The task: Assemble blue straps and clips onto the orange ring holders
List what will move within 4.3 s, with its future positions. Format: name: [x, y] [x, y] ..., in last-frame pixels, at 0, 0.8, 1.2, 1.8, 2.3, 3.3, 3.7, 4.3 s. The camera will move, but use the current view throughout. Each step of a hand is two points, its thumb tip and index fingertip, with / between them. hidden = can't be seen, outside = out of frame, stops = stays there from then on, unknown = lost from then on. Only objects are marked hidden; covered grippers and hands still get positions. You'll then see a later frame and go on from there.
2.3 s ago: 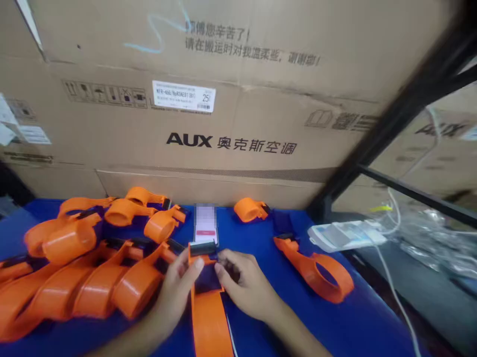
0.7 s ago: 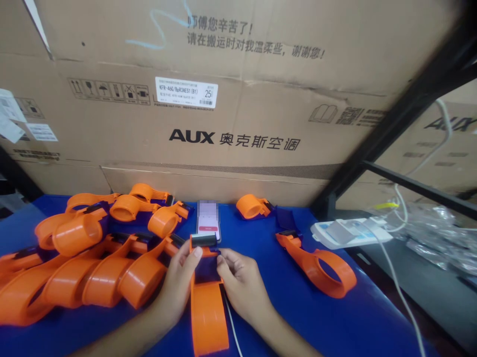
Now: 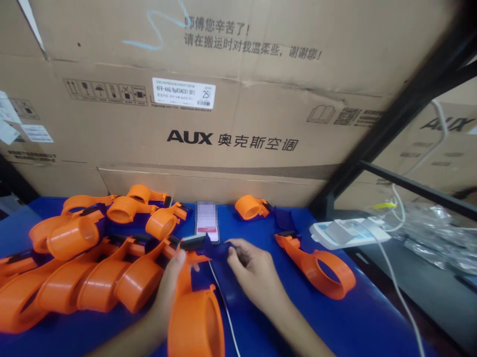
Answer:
orange ring holder: [207, 314] [208, 316] [208, 319] [200, 326] [202, 331] [204, 325] [198, 327] [207, 333]
dark blue strap: [226, 273] [248, 249] [252, 253] [261, 263] stops
dark metal blade: [204, 246] [205, 249] [206, 246] [201, 254] [202, 256] hidden hidden [197, 254]
right hand: [230, 248]/[226, 248] [259, 246]/[259, 241] [231, 253]/[226, 251] [214, 269]/[211, 252] [217, 271]/[209, 253] [219, 273]/[210, 250] [215, 278]/[208, 255] [216, 274]/[211, 254]

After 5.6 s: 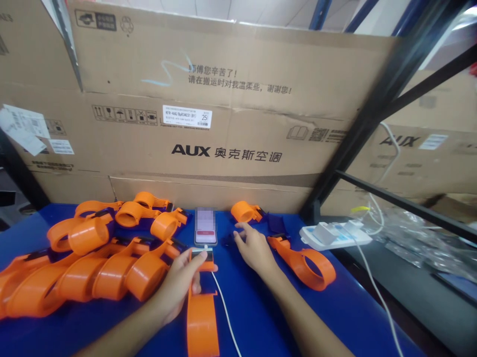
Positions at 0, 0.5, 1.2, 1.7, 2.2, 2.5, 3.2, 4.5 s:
orange ring holder: [201, 315] [202, 316] [202, 315] [200, 317] [204, 320] [205, 314] [195, 313] [228, 274]
dark metal blade: [203, 255] [203, 255] [223, 249] [215, 248] [224, 257] [221, 257] [216, 258] hidden
left hand: [207, 250]/[205, 256] [205, 251]/[205, 255] [201, 246]/[204, 254] [201, 247]/[204, 255] [206, 254]/[208, 258] [203, 252]/[206, 256] [196, 249]/[199, 251] [217, 279]/[221, 284]
right hand: [236, 231]/[234, 226] [231, 240]/[228, 229] [227, 252]/[220, 247] [223, 251]/[219, 243] [214, 253]/[211, 256] [218, 249]/[217, 253] [227, 259]/[223, 261] [226, 283]/[221, 247]

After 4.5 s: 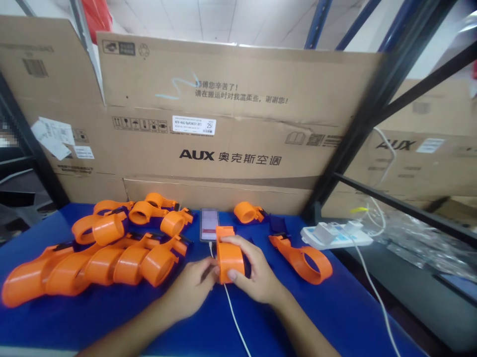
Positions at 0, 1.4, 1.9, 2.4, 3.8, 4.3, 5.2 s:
orange ring holder: [230, 258] [147, 282] stops
orange ring holder: [158, 264] [194, 239] [221, 254] [209, 272] [205, 276] [207, 276] [203, 273]
dark blue strap: hidden hidden hidden [210, 250] [207, 253] [209, 254] [247, 238]
dark metal blade: hidden [214, 213] [211, 220] [208, 226] [207, 229] [209, 230] [201, 229]
left hand: [221, 269]/[225, 274] [206, 237]/[204, 222] [203, 222]/[205, 218] [205, 235]/[205, 234] [203, 233]/[204, 235] [205, 233]/[206, 234] [197, 229]/[196, 238]
right hand: [229, 269]/[225, 240] [220, 248]/[215, 245] [221, 224]/[222, 211] [217, 241]/[218, 240] [218, 243]/[219, 253] [220, 243]/[222, 254] [256, 225]/[252, 220]

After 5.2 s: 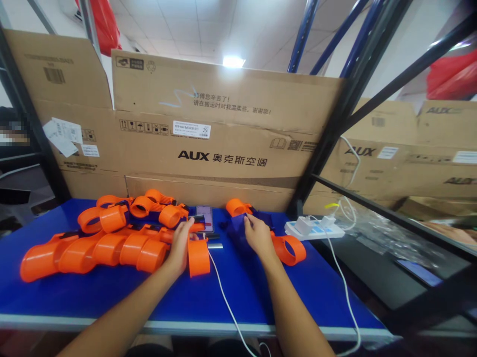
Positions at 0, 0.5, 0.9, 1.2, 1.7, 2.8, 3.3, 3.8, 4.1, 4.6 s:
orange ring holder: [198, 255] [202, 262] [206, 268] [202, 271] [203, 272] [200, 263] [205, 266] [205, 269] [202, 269] [203, 273]
dark metal blade: [198, 219] [201, 223] [205, 226] [202, 228] [202, 229] hidden hidden hidden hidden [201, 229]
left hand: [194, 218]/[193, 227] [201, 224]/[197, 232] [205, 225]/[204, 228] [207, 227]/[204, 231] [209, 229]/[205, 232] [204, 223]/[210, 230] [207, 226]/[208, 231] stops
right hand: [245, 218]/[242, 214] [239, 223]/[238, 220] [212, 236]/[208, 220] [211, 239]/[208, 218] [213, 238]/[207, 220] [214, 241]/[208, 227] [213, 243]/[211, 226] [213, 242]/[210, 230] [213, 241]/[209, 227] [212, 240]/[207, 227]

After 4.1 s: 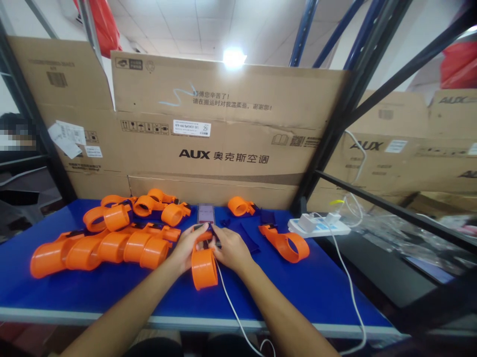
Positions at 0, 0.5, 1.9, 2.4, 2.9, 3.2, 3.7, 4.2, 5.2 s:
orange ring holder: [204, 266] [205, 270] [205, 274] [203, 265] [199, 263] [200, 262] [202, 266] [198, 264] [188, 258]
small blue clip: [210, 228] [212, 231] [229, 222] hidden hidden hidden hidden hidden hidden
dark metal blade: hidden [202, 227] [216, 235] [219, 228] hidden hidden hidden hidden hidden
left hand: [208, 224]/[207, 229] [208, 225]/[208, 228] [212, 229]/[210, 232] [200, 218]/[204, 226] [195, 215]/[199, 225] [195, 217]/[197, 228] [201, 220]/[201, 226] unknown
right hand: [215, 239]/[210, 225] [214, 238]/[208, 225] [233, 213]/[230, 210] [219, 229]/[214, 222] [205, 235]/[204, 234] [204, 236]/[204, 233] [205, 235]/[206, 234] [215, 225]/[209, 224] [216, 229]/[216, 232]

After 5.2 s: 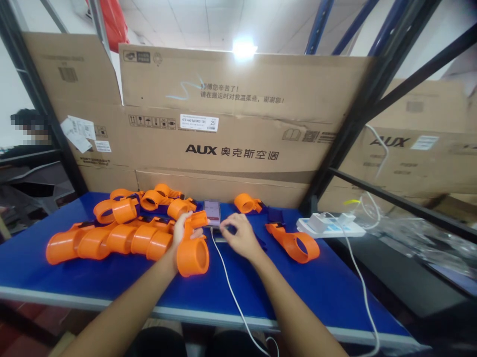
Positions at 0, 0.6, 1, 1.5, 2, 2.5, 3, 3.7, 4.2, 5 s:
orange ring holder: [193, 253] [196, 256] [204, 255] [220, 225] [207, 237] [199, 204] [194, 207] [187, 210] stops
orange ring holder: [178, 208] [178, 208] [178, 208] [178, 208] [180, 205] [165, 180] [175, 189] [219, 240] [209, 251] [209, 255]
left hand: [193, 208]/[200, 219] [198, 209]/[204, 222] [198, 210]/[203, 218] [195, 211]/[206, 207] [186, 207]/[181, 191] [170, 175]/[162, 165] [181, 186]/[174, 172] [213, 211]/[215, 208] [209, 215]/[210, 217] [213, 217]/[214, 217]
right hand: [222, 225]/[222, 228] [202, 240]/[201, 238] [217, 225]/[213, 222] [214, 235]/[217, 212] [204, 234]/[202, 224] [197, 201]/[198, 194] [195, 204]/[198, 196] [224, 214]/[225, 203] [219, 226]/[220, 228] [222, 230]/[218, 234]

